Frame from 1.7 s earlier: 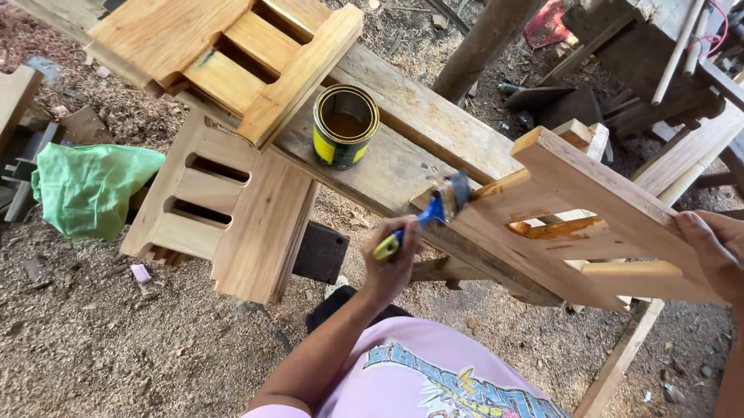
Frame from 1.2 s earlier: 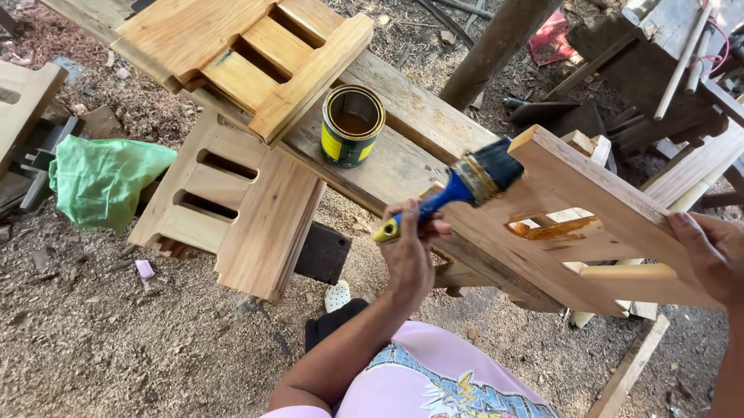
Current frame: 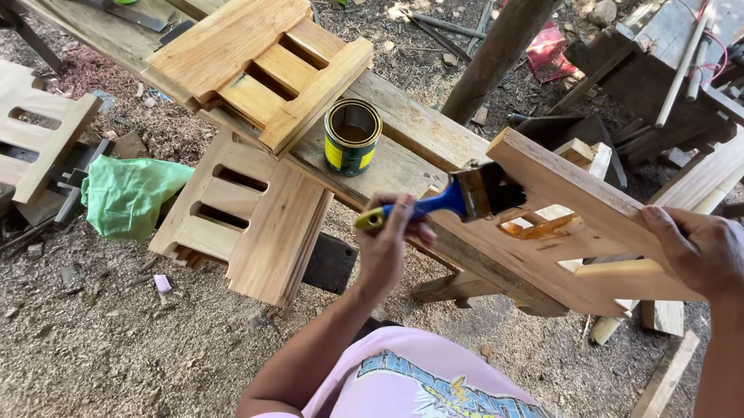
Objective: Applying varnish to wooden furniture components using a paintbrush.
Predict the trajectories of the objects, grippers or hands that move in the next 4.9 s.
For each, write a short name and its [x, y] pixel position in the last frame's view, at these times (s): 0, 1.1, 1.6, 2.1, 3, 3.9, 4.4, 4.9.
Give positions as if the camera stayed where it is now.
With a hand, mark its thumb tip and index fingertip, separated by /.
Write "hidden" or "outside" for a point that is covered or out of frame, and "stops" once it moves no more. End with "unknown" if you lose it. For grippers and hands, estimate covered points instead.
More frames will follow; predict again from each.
blue and yellow paintbrush: [449, 201] [343, 85] [356, 87] [348, 114] [321, 83] [259, 112] [437, 288] [573, 322]
slotted wooden panel: [578, 230] [568, 228] [561, 246] [555, 262] [551, 253] [543, 243] [574, 231] [591, 227]
left hand: [403, 200]/[411, 205] [341, 54]/[332, 76] [366, 56]/[351, 67] [357, 96]/[347, 103] [321, 51]/[314, 64] [216, 101]/[223, 115] [392, 294]/[400, 294] [554, 352]/[549, 338]

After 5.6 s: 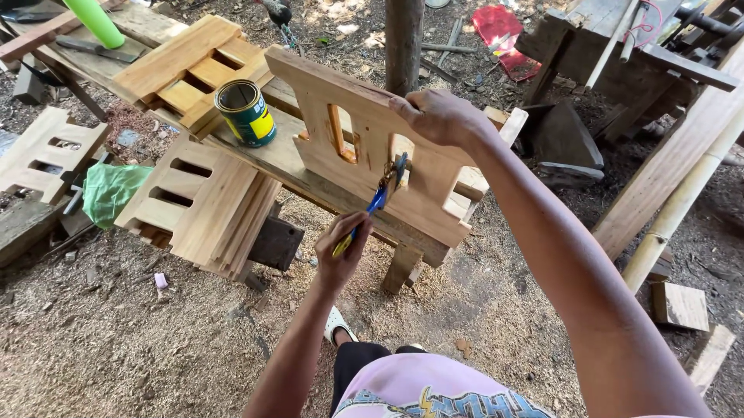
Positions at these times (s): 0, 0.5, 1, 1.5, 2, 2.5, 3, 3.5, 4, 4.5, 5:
blue and yellow paintbrush: [375, 203] [388, 182] [394, 181] [377, 183] [364, 194] [389, 218] [398, 208] [394, 203] [385, 208] [372, 207] [364, 211]
slotted wooden panel: [372, 149] [369, 144] [368, 147] [370, 149] [372, 152] [379, 155] [376, 155] [379, 153] [379, 157] [374, 154] [372, 166]
left hand: [370, 223]/[366, 214] [382, 199]/[382, 191] [394, 199]/[392, 193] [369, 194]/[367, 186] [354, 202]/[357, 195] [393, 248]/[386, 235] [414, 233]/[407, 227] [406, 228]/[402, 221] [391, 234]/[394, 228] [364, 232]/[361, 220] [354, 234]/[347, 220]
right hand: [391, 101]/[417, 121] [387, 98]/[414, 122] [388, 102]/[411, 121] [400, 109]/[418, 115] [410, 124]/[423, 123] [408, 120]/[427, 125] [401, 111]/[419, 124] [398, 108]/[422, 127] [402, 107]/[432, 132] [410, 117]/[437, 132] [423, 141]/[429, 147]

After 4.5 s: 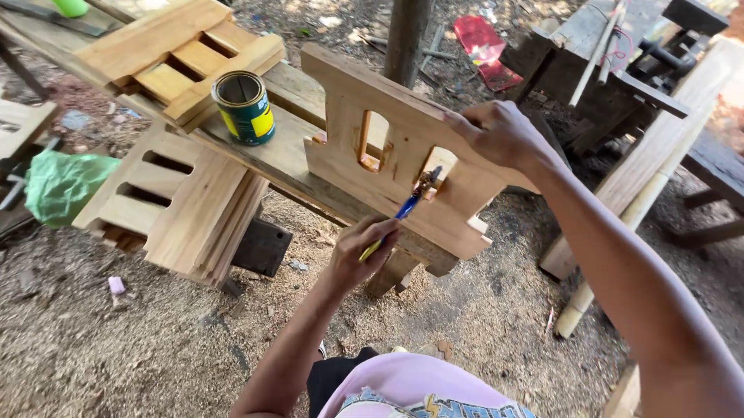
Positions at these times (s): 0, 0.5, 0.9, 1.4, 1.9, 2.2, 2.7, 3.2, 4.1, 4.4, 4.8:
blue and yellow paintbrush: [407, 208] [392, 212] [386, 225] [382, 232] [385, 232] [386, 217] [405, 222] [438, 264] [523, 234] [510, 248] [518, 234]
slotted wooden panel: [405, 153] [397, 166] [393, 176] [390, 178] [390, 172] [392, 167] [403, 159] [422, 146] stops
left hand: [398, 234]/[397, 222] [380, 236]/[376, 222] [370, 260]/[365, 245] [361, 268]/[358, 252] [369, 267]/[361, 249] [370, 253]/[365, 238] [392, 246]/[392, 235] [431, 287]/[427, 277] [521, 264]/[534, 263] [518, 282]/[527, 268] [524, 260]/[521, 259]
right hand: [448, 117]/[469, 133] [458, 142]/[459, 148] [456, 157]/[461, 166] [454, 155]/[460, 167] [453, 149]/[458, 159] [456, 144]/[462, 152] [443, 125]/[440, 133] [436, 107]/[429, 117] [427, 113]/[420, 124] stops

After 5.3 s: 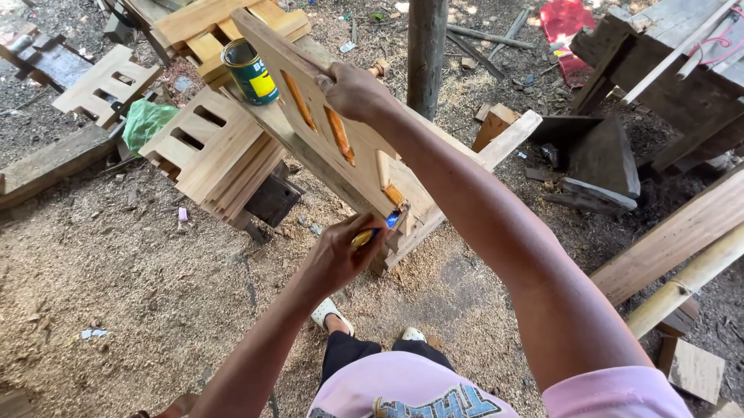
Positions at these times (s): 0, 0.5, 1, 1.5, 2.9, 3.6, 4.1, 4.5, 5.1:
blue and yellow paintbrush: [388, 222] [393, 206] [394, 204] [366, 203] [353, 222] [345, 212] [340, 214] [323, 225] [337, 253]
slotted wooden panel: [323, 118] [324, 119] [324, 118] [321, 117] [308, 119] [304, 121] [312, 123] [313, 122] [320, 129]
left hand: [386, 231]/[384, 229] [393, 232]/[391, 225] [389, 207]/[388, 204] [368, 235]/[376, 227] [366, 252]/[354, 244] [346, 240]/[342, 236] [344, 241]/[335, 239] [330, 246]/[327, 245] [327, 268]/[327, 260]

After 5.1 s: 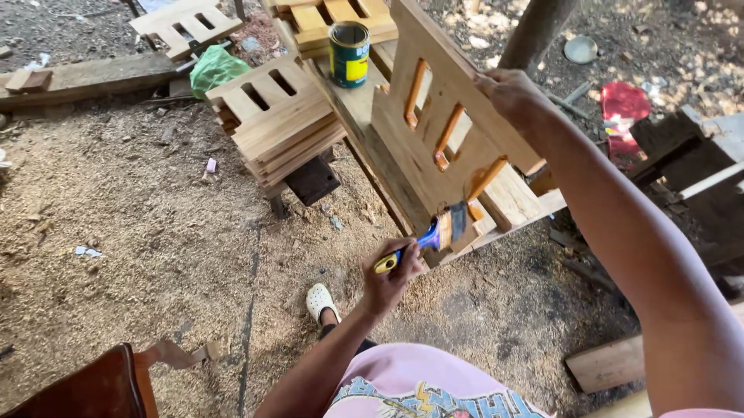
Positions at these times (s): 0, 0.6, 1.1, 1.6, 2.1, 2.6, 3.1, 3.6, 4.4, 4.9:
blue and yellow paintbrush: [428, 239] [292, 151] [283, 87] [309, 77] [307, 82] [326, 77] [319, 100] [252, 85] outside outside
slotted wooden panel: [439, 116] [448, 94] [454, 106] [437, 110] [431, 90] [443, 86] [441, 93] [449, 93] [406, 92] [331, 117]
left hand: [414, 250]/[414, 242] [265, 152]/[272, 153] [260, 82]/[274, 89] [293, 78]/[294, 83] [288, 80]/[293, 85] [308, 76]/[316, 83] [296, 97]/[304, 100] [225, 85]/[232, 93] outside outside
right hand: [476, 73]/[472, 76] [480, 35]/[478, 38] [506, 47]/[509, 61] [482, 73]/[491, 89] [468, 50]/[475, 71] [475, 41]/[481, 56] [471, 45]/[478, 71] [460, 34]/[477, 58] [419, 74]/[431, 90] [293, 136]/[309, 119]

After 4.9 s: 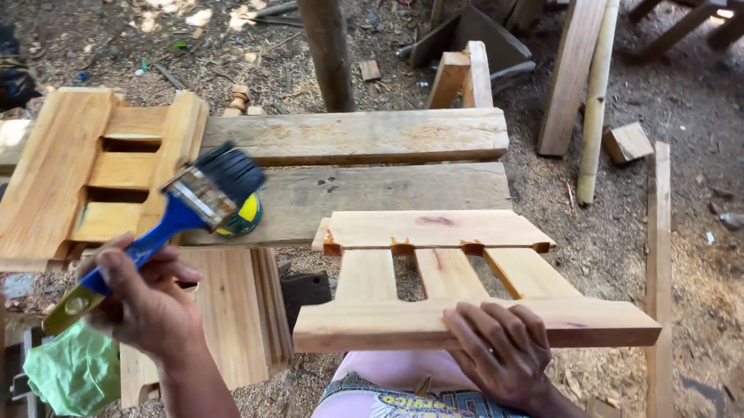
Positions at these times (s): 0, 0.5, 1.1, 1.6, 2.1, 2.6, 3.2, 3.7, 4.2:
blue and yellow paintbrush: [166, 228] [520, 230] [498, 212] [505, 220] [509, 217] [450, 221] [492, 213] [385, 208] [317, 205]
slotted wooden panel: [448, 279] [448, 310] [468, 304] [464, 301] [468, 298] [460, 297] stops
left hand: [97, 260]/[126, 247] [518, 247]/[525, 234] [521, 205]/[508, 207] [524, 210]/[513, 213] [523, 208]/[509, 210] [461, 215]/[448, 220] [497, 208]/[487, 215] [398, 202]/[389, 209] [324, 193]/[324, 198]
right hand: [446, 337]/[453, 310] [442, 371]/[438, 346] [451, 378]/[449, 346] [447, 364]/[448, 340] [446, 365]/[450, 341] [439, 369]/[444, 337] [446, 370]/[447, 338] [448, 367]/[442, 342] [447, 361]/[449, 333]

